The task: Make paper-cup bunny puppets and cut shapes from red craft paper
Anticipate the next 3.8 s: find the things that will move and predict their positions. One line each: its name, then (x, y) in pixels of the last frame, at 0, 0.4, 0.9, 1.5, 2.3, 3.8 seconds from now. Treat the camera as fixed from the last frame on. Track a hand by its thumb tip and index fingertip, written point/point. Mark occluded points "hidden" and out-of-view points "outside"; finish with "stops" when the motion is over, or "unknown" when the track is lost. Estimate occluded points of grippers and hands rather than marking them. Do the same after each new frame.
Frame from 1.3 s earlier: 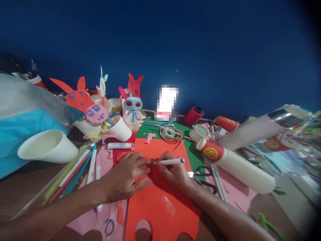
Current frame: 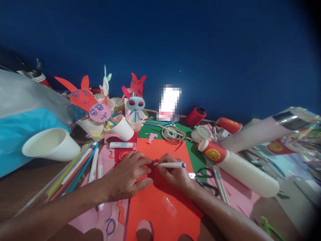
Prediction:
left hand: (152, 180)/(154, 176) (152, 181)/(156, 175) (151, 181)/(153, 178) (151, 181)/(151, 180) stops
right hand: (159, 165)/(159, 166) (161, 163)/(162, 165) (161, 164)/(162, 166) (162, 161)/(165, 162) (162, 164)/(163, 167) (161, 163)/(164, 165)

